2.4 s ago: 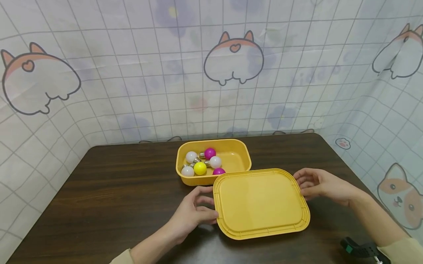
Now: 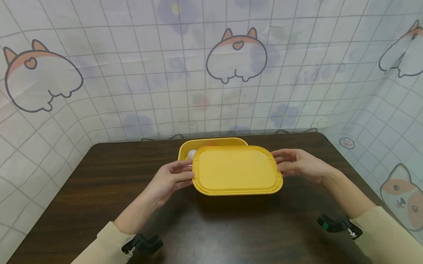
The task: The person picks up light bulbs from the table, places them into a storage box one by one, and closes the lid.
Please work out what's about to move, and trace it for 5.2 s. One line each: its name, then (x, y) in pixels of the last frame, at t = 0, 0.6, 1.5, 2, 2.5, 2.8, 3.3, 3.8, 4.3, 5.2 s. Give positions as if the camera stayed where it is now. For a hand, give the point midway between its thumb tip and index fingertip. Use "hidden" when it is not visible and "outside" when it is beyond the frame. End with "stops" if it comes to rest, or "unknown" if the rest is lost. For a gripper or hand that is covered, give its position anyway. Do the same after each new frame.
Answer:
yellow plastic lid: (237, 170) (235, 159) (232, 147) (229, 145) (227, 145) (230, 147) (231, 155) (230, 160) (228, 161) (221, 155)
left hand: (194, 166) (193, 158) (192, 150) (188, 148) (186, 148) (187, 151) (189, 159) (187, 164) (185, 166) (181, 159)
right hand: (271, 160) (270, 153) (269, 146) (267, 143) (266, 143) (268, 140) (265, 146) (264, 148) (262, 150) (256, 144)

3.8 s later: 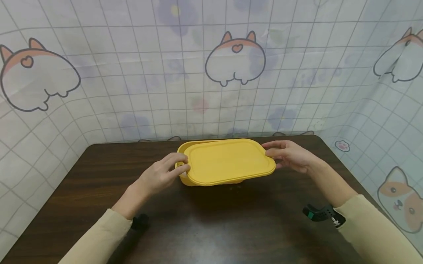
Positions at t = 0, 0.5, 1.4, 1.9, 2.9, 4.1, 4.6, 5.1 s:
yellow plastic lid: (229, 161) (227, 162) (220, 156) (221, 150) (218, 151) (213, 155) stops
left hand: (186, 166) (184, 167) (180, 160) (180, 153) (181, 151) (180, 153) stops
right hand: (262, 150) (260, 151) (255, 146) (255, 143) (252, 143) (246, 149) stops

